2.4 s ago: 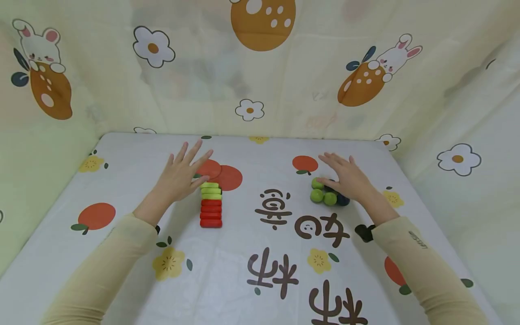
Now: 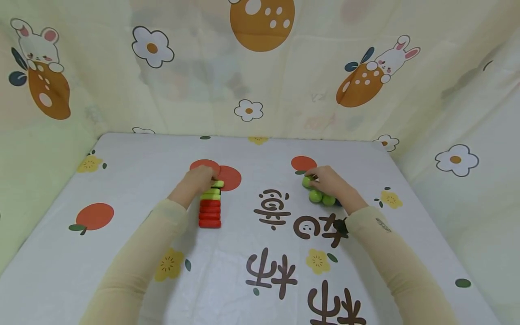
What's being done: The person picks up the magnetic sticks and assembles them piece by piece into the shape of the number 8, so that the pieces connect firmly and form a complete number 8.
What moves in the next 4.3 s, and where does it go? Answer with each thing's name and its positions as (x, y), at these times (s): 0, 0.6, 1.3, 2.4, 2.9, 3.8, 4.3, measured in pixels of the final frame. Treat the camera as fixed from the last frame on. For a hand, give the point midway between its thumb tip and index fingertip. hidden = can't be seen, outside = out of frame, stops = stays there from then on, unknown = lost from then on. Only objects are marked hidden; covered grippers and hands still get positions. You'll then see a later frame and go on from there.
lime green magnetic stick: (216, 183) (223, 182) (233, 183) (246, 183) stops
green magnetic ball: (308, 182) (294, 181) (279, 182) (262, 182) (260, 182) (259, 183) (253, 181)
left hand: (226, 183) (232, 182) (242, 182) (254, 180) (256, 180) stops
right hand: (314, 179) (302, 179) (287, 179) (270, 179) (269, 179) (271, 178) (282, 176)

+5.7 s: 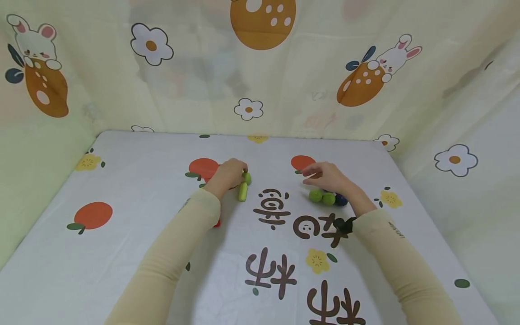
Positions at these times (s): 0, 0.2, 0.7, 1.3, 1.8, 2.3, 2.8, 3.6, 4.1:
lime green magnetic stick: (243, 191) (245, 191) (251, 190) (254, 186) (255, 182) stops
green magnetic ball: (315, 195) (315, 195) (315, 195) (315, 195) (314, 195) (306, 192) (296, 188) (275, 183) (270, 181)
right hand: (310, 177) (315, 180) (321, 187) (321, 192) (320, 192) (314, 189) (303, 186) (284, 181) (279, 180)

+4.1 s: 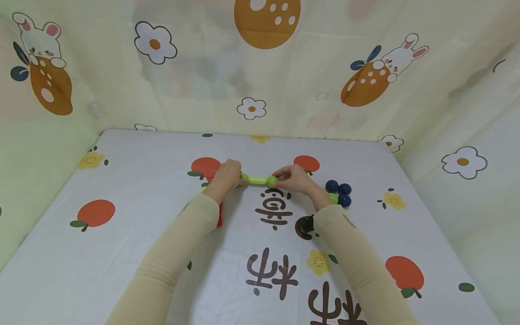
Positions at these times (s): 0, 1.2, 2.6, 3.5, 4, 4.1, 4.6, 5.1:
lime green magnetic stick: hidden hidden (215, 190) (215, 189) (224, 183) (226, 183) (232, 183) (238, 188)
left hand: (251, 180) (250, 180) (224, 186) (223, 187) (232, 181) (234, 181) (241, 184) (248, 192)

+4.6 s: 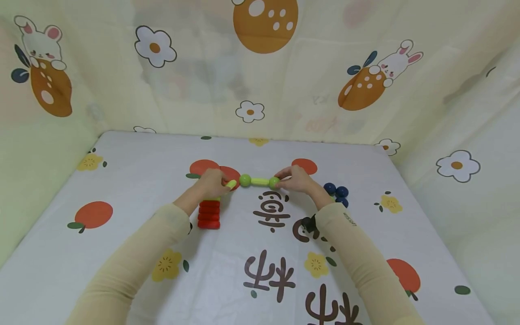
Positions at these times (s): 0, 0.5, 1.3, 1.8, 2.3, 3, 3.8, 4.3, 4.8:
lime green magnetic stick: (230, 185) (236, 191) (243, 193) stops
left hand: (239, 186) (246, 194) (251, 196) (252, 194) (254, 178) stops
right hand: (283, 181) (283, 181) (283, 181) (283, 181) (282, 180) (283, 179) (312, 177) (333, 180) (332, 183)

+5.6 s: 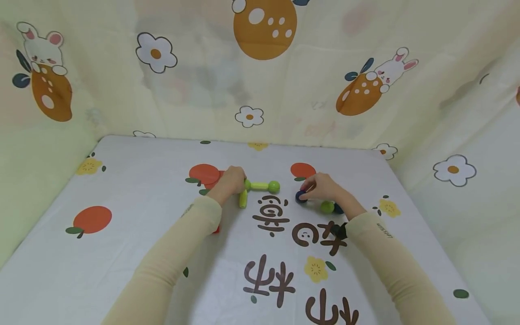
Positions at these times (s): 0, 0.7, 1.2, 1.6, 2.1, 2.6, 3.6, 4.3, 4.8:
dark blue magnetic ball: (301, 197) (266, 210) (248, 215) (243, 212) stops
right hand: (308, 193) (276, 207) (259, 211) (253, 209) (252, 208) (260, 201) (281, 183) stops

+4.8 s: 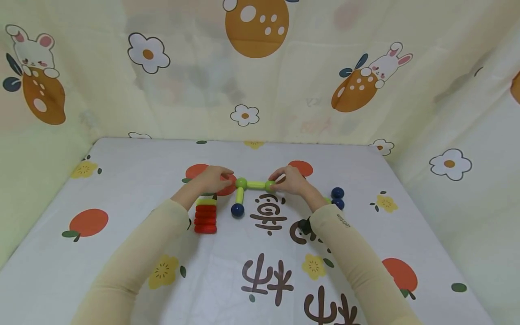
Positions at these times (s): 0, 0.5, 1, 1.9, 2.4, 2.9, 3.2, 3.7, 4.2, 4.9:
lime green magnetic stick: (206, 201) (206, 201) (207, 201) (207, 200) (214, 195) (233, 199) (249, 203) (259, 210) stops
left hand: (242, 177) (225, 188) (211, 199) (212, 198) (219, 196) (238, 200) (253, 203) (263, 209) (260, 209) (256, 207)

